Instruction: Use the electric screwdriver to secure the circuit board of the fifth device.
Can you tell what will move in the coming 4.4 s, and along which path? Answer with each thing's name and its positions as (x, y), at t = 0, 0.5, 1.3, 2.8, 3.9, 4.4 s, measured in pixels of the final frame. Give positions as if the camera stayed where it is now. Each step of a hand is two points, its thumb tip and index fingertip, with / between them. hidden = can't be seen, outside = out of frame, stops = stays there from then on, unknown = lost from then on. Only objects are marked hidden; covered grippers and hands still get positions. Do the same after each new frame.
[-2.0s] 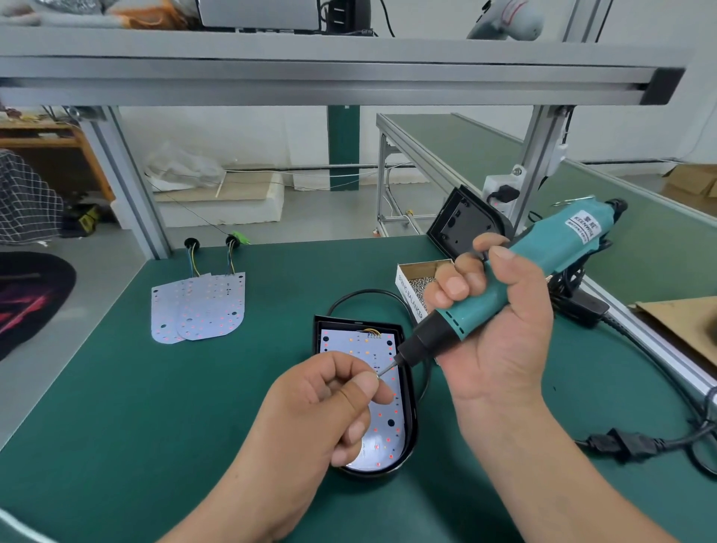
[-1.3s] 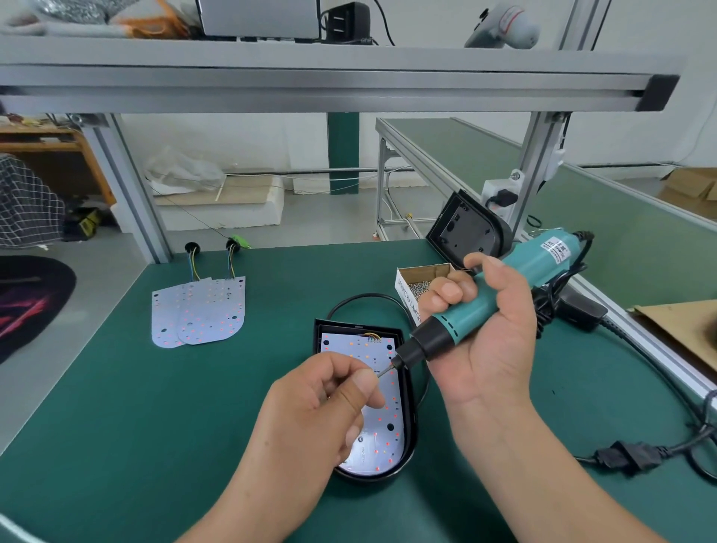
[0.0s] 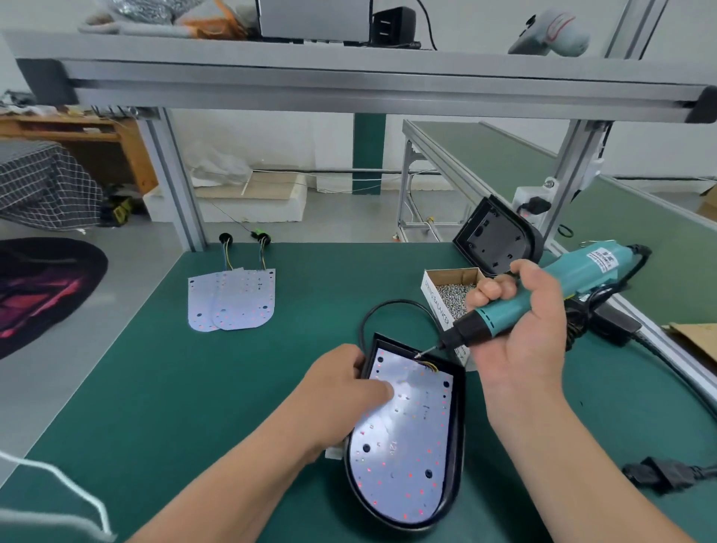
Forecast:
teal electric screwdriver: (536, 291) (503, 290) (496, 287) (538, 287) stops
black casing with fitted LED board: (406, 433) (412, 441) (410, 442) (390, 414) stops
left hand: (386, 388)/(366, 382) (393, 391)/(375, 383) (392, 390)/(374, 381) (297, 317)/(313, 288) (392, 367)/(392, 364) (383, 366)/(396, 354)
right hand: (510, 265)/(512, 271) (469, 270)/(476, 277) (452, 277)/(456, 277) (512, 262)/(513, 258) (507, 262)/(507, 252) (507, 260)/(507, 252)

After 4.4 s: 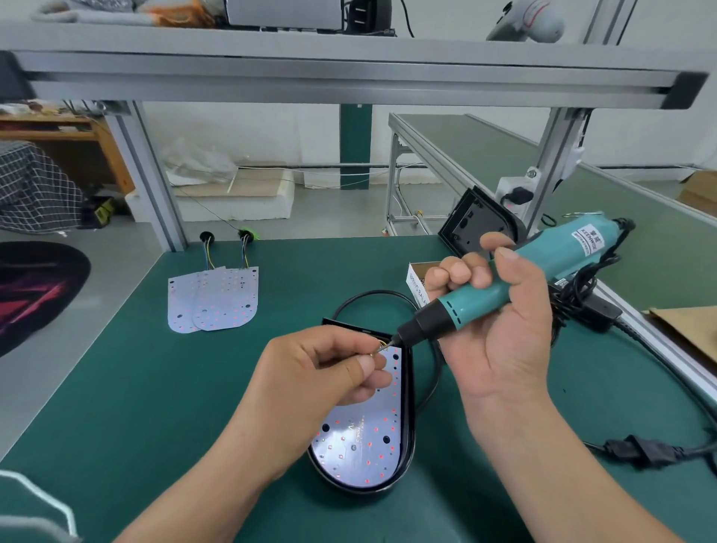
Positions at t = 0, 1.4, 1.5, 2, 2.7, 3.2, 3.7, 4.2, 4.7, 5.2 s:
teal electric screwdriver: (515, 277) (498, 282) (499, 282) (526, 281) (493, 288) (472, 295) (459, 296) (448, 291) (434, 294) (473, 273)
black casing with fitted LED board: (365, 414) (365, 414) (365, 414) (360, 408) (342, 448) stops
left hand: (365, 362)/(376, 349) (366, 365)/(375, 336) (359, 365)/(372, 332) (367, 364)/(336, 334) (354, 375)/(316, 371) stops
right hand: (485, 251)/(484, 243) (473, 252)/(469, 258) (474, 252)/(470, 258) (495, 249)/(497, 257) (462, 260)/(467, 263) (441, 274)/(444, 273) (430, 279)/(434, 278) (411, 290)/(414, 281) (389, 313)/(387, 296) (442, 256)/(427, 252)

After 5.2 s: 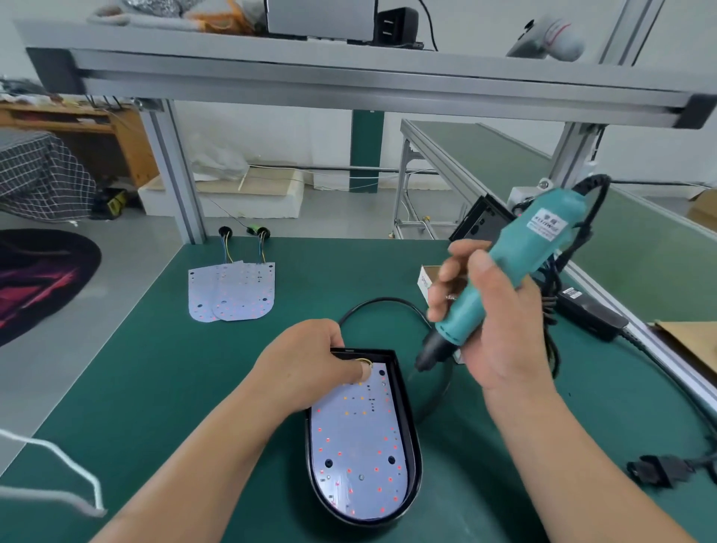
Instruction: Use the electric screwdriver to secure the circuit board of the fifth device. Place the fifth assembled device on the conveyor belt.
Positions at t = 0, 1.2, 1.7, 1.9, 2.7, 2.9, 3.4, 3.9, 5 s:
teal electric screwdriver: (504, 269) (554, 332) (546, 338) stops
black casing with fitted LED board: (362, 436) (326, 374) (317, 365) (320, 360) (373, 361) (352, 369) (354, 424) (365, 421) hidden
left hand: (368, 365)/(332, 358) (321, 312)/(311, 330) (316, 308)/(306, 327) (313, 305)/(305, 326) (336, 307)/(341, 329) (332, 309)/(336, 331) (359, 343)/(356, 352) (366, 343)/(371, 341) unknown
right hand: (462, 257)/(447, 254) (547, 327)/(555, 334) (511, 311)/(500, 287) (445, 401)/(420, 378) (383, 371)/(407, 384) (407, 330)/(400, 322) (387, 346)/(366, 312) (390, 336)/(374, 331) unknown

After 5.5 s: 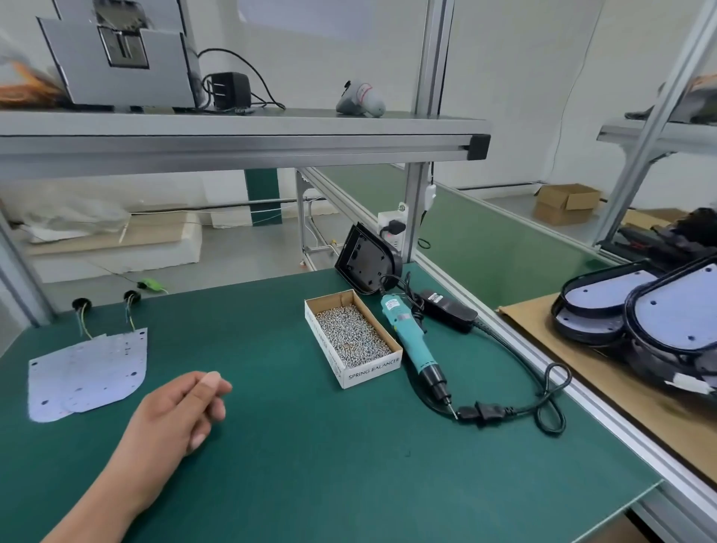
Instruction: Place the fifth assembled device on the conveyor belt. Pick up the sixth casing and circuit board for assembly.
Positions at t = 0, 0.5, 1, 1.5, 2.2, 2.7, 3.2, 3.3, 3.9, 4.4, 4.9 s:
empty black casing: (367, 260) (367, 260) (367, 260) (363, 259) (368, 256) (335, 240) (267, 421) (271, 424) (272, 432) (298, 445) (298, 445)
white LED circuit board with cable: (104, 371) (104, 371) (104, 371) (104, 371) (104, 371) (104, 371) (104, 371) (104, 371) (104, 371) (141, 365) (160, 361)

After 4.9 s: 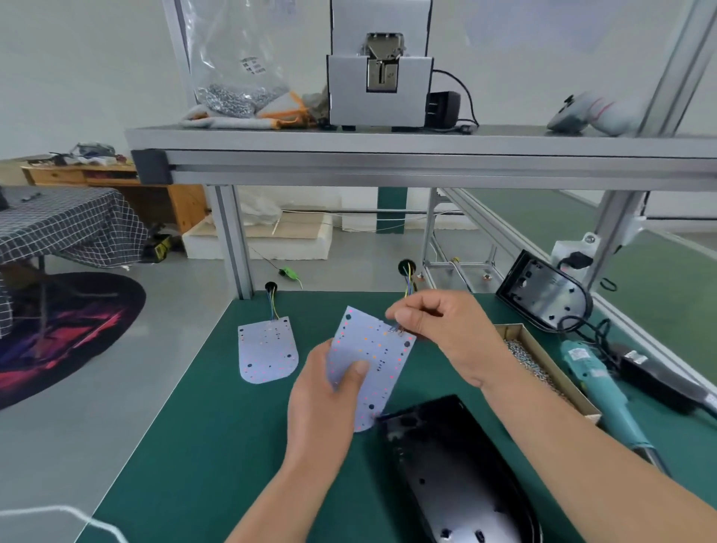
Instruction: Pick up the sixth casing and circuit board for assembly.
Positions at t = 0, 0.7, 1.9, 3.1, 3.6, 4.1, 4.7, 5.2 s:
white LED circuit board with cable: (370, 364) (383, 410) (384, 421) (415, 441) (367, 376) (375, 385) (382, 399) (386, 399)
left hand: (361, 362)/(346, 341) (378, 353)/(382, 400) (400, 387)/(413, 424) (404, 416)/(385, 411) (349, 356)/(361, 339) (352, 363)/(372, 358) (364, 374)/(380, 374) (368, 374)/(388, 372)
right hand: (395, 315)/(391, 315) (419, 331)/(411, 334) (418, 357)/(409, 337) (502, 329)/(512, 314) (522, 365)/(514, 356) (494, 344)/(482, 377) (463, 361)/(431, 384) (466, 373)/(468, 389)

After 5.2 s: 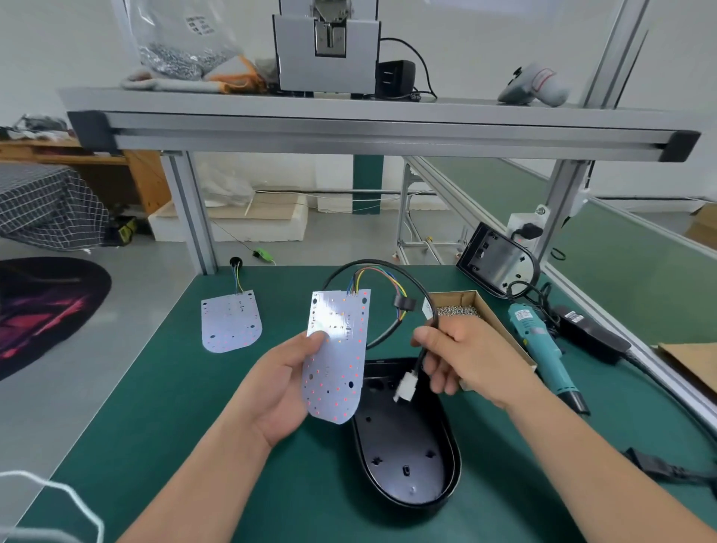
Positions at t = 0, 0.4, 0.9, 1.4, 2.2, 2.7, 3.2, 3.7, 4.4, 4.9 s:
empty black casing: (404, 434) (404, 434) (404, 434) (429, 450) (431, 427) (457, 421) (438, 404) (453, 386) (434, 401) (430, 416)
white LED circuit board with cable: (336, 355) (338, 352) (353, 350) (346, 337) (369, 365) (350, 373) (317, 357) (301, 343) (332, 344) (382, 375)
left hand: (323, 335)/(342, 333) (326, 333)/(346, 326) (337, 333)/(363, 328) (330, 326)/(353, 325) (357, 346)/(381, 346) (345, 351)/(356, 365) (308, 336)/(290, 352) (290, 321)/(288, 325) (320, 332)/(319, 326) (361, 348)/(372, 357)
right hand: (417, 333)/(418, 347) (398, 352)/(394, 358) (393, 365)/(393, 370) (377, 359)/(369, 358) (385, 347)/(382, 327) (412, 324)/(402, 321) (444, 353)/(424, 322) (460, 337)/(437, 309) (429, 315)/(433, 336) (428, 314)/(427, 324)

